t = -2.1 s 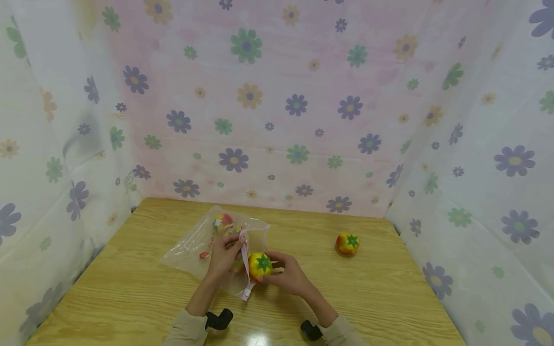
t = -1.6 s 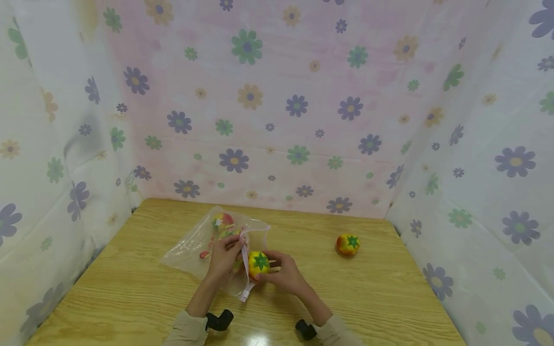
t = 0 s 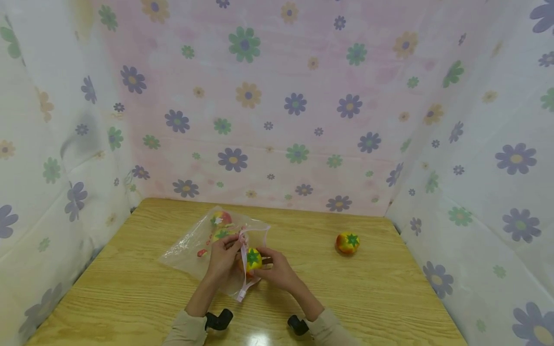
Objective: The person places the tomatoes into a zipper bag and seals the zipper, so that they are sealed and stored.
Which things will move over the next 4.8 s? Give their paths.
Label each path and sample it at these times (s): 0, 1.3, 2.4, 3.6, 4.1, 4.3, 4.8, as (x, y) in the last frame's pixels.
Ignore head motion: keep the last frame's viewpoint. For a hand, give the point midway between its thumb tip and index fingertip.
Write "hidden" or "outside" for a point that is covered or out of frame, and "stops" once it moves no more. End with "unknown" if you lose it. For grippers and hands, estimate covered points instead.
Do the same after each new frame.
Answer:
right hand: (256, 261) (251, 261) (268, 257) (314, 250) (329, 243) (330, 244) (334, 243)

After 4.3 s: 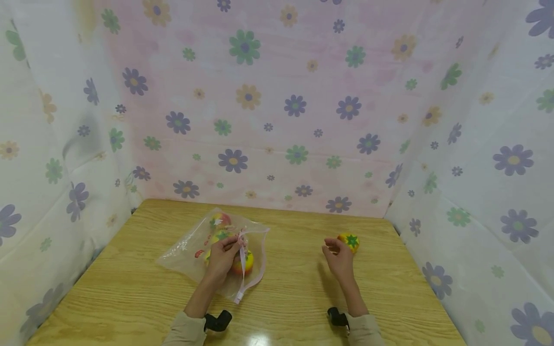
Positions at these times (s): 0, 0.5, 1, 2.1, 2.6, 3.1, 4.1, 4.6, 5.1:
red and yellow tomato: (348, 244) (348, 244) (347, 244) (344, 242) (343, 242) (334, 242) (303, 251) (289, 256) (273, 260)
right hand: (329, 245) (334, 244) (347, 239) (353, 244) (354, 240) (342, 240) (308, 250) (295, 256) (279, 261)

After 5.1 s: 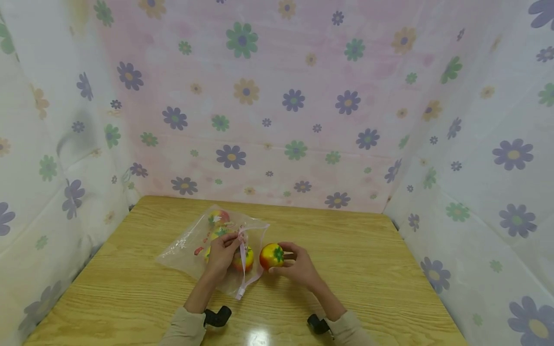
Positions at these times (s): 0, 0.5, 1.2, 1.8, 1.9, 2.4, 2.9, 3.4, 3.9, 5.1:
red and yellow tomato: (272, 257) (266, 259) (262, 263) (260, 261) (260, 260) (256, 261) (250, 260) (248, 258) (246, 258) (243, 260)
right hand: (278, 258) (273, 259) (268, 263) (266, 262) (265, 262) (260, 264) (253, 263) (254, 260) (252, 259) (248, 258)

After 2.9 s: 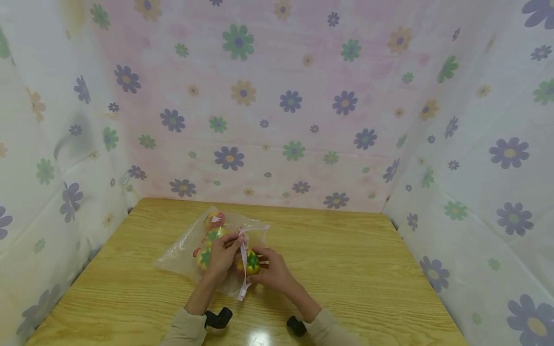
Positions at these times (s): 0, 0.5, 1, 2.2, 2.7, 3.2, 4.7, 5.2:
clear plastic zipper bag: (213, 250) (214, 250) (214, 250) (214, 250) (214, 250) (214, 251) (219, 253) (227, 250)
left hand: (247, 239) (247, 239) (248, 239) (247, 238) (247, 238) (247, 240) (246, 299) (240, 298)
right hand: (252, 265) (253, 261) (251, 260) (247, 259) (256, 253) (271, 239) (273, 241) (278, 234)

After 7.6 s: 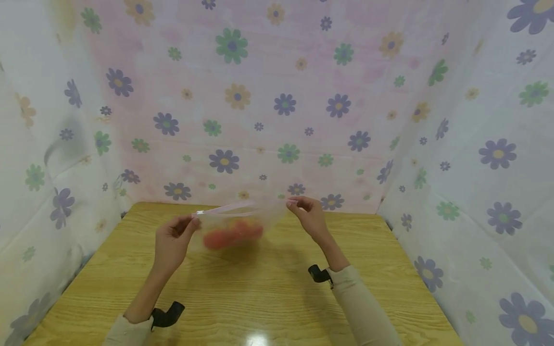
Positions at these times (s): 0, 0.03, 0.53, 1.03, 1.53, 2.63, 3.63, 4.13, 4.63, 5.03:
clear plastic zipper bag: (238, 226) (238, 226) (247, 238) stops
left hand: (202, 223) (202, 221) (206, 212) (208, 209) (205, 208) (205, 206) (205, 207) stops
right hand: (292, 204) (293, 203) (299, 199) (300, 200) (302, 201) (302, 204) (246, 200) (219, 201) (210, 200) (210, 204)

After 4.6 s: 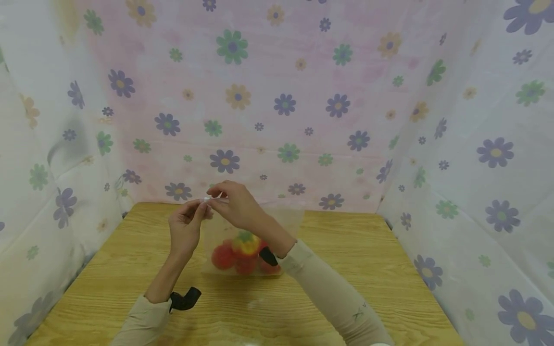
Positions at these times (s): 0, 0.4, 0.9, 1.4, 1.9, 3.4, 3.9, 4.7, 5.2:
right hand: (211, 199) (211, 203) (209, 203) (208, 208) (213, 208) (233, 208) (239, 208) (256, 210) (267, 213)

